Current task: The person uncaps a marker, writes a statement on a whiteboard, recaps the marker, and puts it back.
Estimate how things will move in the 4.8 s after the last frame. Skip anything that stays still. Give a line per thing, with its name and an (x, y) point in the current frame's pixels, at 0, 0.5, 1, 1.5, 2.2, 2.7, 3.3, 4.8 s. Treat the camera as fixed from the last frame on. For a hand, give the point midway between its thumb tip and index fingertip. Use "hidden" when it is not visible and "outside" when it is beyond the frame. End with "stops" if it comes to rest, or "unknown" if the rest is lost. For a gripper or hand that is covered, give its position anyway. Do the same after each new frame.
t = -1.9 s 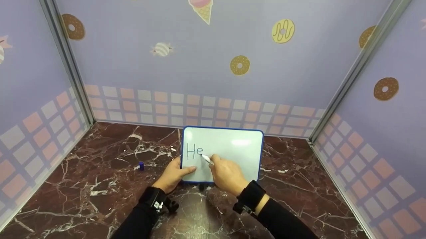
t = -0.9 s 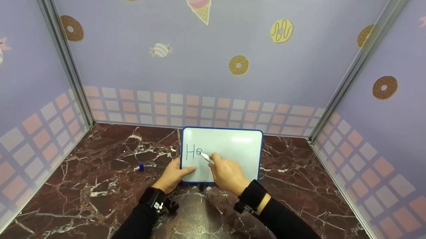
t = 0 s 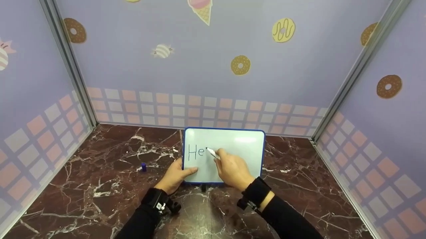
right hand: (214, 155) (213, 154) (213, 160) (214, 163) (215, 164) (215, 163) (216, 155) (217, 160)

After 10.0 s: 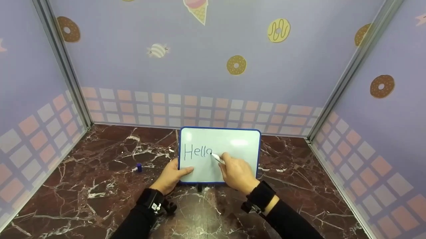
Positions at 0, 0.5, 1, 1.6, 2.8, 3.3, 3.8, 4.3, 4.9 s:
white whiteboard marker: (218, 159) (216, 159) (215, 159) (220, 156) (224, 153) (224, 155) (224, 159) (224, 159) (227, 155)

